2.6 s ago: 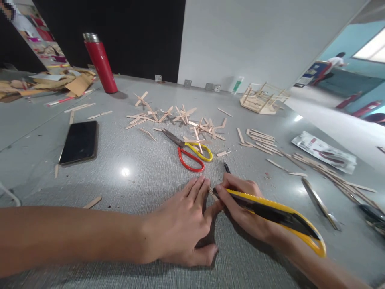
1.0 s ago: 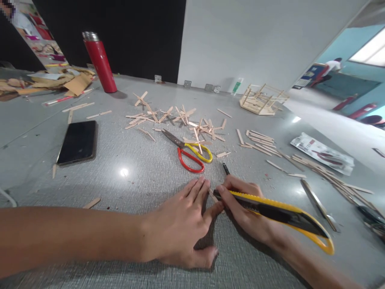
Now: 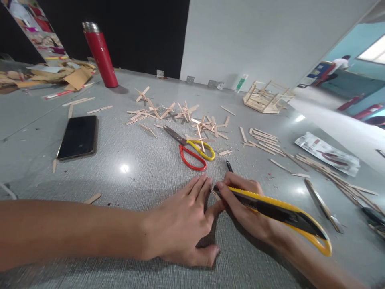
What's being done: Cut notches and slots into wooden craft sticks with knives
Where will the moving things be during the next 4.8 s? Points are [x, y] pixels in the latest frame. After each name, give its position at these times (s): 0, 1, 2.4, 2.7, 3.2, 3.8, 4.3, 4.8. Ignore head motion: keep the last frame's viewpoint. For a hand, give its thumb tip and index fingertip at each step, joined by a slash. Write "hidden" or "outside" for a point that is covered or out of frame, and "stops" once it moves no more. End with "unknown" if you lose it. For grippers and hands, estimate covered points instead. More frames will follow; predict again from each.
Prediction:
yellow and black utility knife: [274, 210] [275, 210] [277, 212] [276, 210] [273, 211] [281, 212] [273, 212] [278, 208]

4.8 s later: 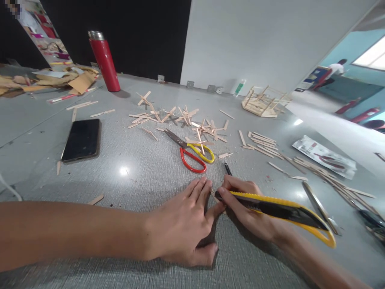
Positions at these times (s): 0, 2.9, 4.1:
yellow and black utility knife: [276, 209] [338, 248] [293, 227]
wooden craft stick with marked slot: [216, 198] [251, 245] [216, 204]
left hand: [220, 250]/[224, 199] [235, 225]/[212, 242] [222, 256]/[219, 215]
right hand: [219, 187]/[232, 202] [350, 228]/[296, 213] [230, 192]/[232, 204]

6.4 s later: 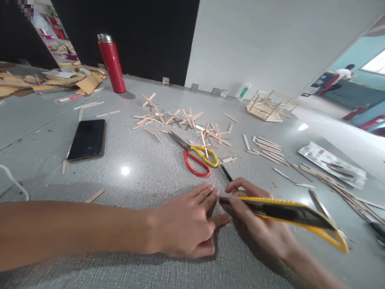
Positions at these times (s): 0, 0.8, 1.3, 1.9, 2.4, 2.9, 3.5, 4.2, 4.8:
yellow and black utility knife: [283, 212] [271, 189] [285, 230] [285, 218] [284, 220] [280, 218] [286, 218] [284, 213] [285, 218]
right hand: [228, 192]/[231, 199] [237, 188]/[243, 191] [223, 200]/[231, 210] [224, 191]/[230, 207] [225, 191]/[231, 207] [221, 193]/[230, 207] [224, 191]/[236, 209] [223, 196]/[238, 215] [222, 191]/[234, 211]

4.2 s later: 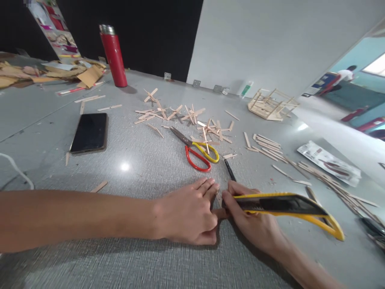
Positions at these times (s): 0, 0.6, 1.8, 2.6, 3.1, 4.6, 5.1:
yellow and black utility knife: [282, 206] [283, 210] [280, 211] [293, 209] [289, 241] [282, 234] [282, 237]
wooden craft stick with marked slot: [219, 201] [221, 204] [219, 203] [220, 216] [299, 197] [321, 215] hidden
left hand: [217, 233]/[221, 205] [217, 229]/[222, 207] [217, 227]/[215, 206] [203, 210]/[208, 209] [310, 205]/[272, 205] unknown
right hand: [223, 190]/[237, 208] [222, 185]/[234, 204] [221, 187]/[232, 204] [234, 180]/[239, 197] [243, 191]/[241, 194] [236, 197]/[233, 203] [235, 197]/[231, 200]

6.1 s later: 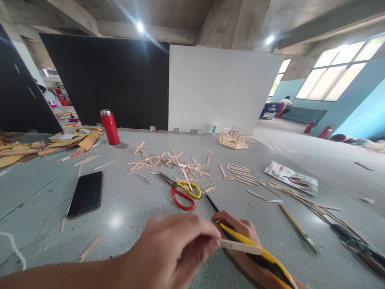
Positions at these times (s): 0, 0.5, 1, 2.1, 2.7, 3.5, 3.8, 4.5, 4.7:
yellow and black utility knife: [257, 254] [260, 250] [258, 244] [248, 240] [245, 240] [246, 237] [245, 232] [253, 241] [257, 242]
wooden craft stick with marked slot: [237, 246] [197, 245] [202, 239] [206, 234] [206, 233] [206, 233] [206, 233] [202, 237] hidden
left hand: [218, 246]/[220, 252] [195, 228]/[199, 229] [207, 271]/[220, 243] [208, 267]/[218, 242] [206, 268]/[214, 238] [205, 271]/[213, 239] [205, 266]/[212, 239] [205, 260]/[206, 242] [200, 255]/[211, 246]
right hand: [213, 221]/[213, 228] [212, 222]/[213, 239] [210, 225]/[219, 239] [206, 218]/[215, 234] [206, 219]/[215, 234] [204, 217]/[215, 233] [205, 219]/[217, 233] [210, 215]/[216, 229] [213, 213]/[218, 225]

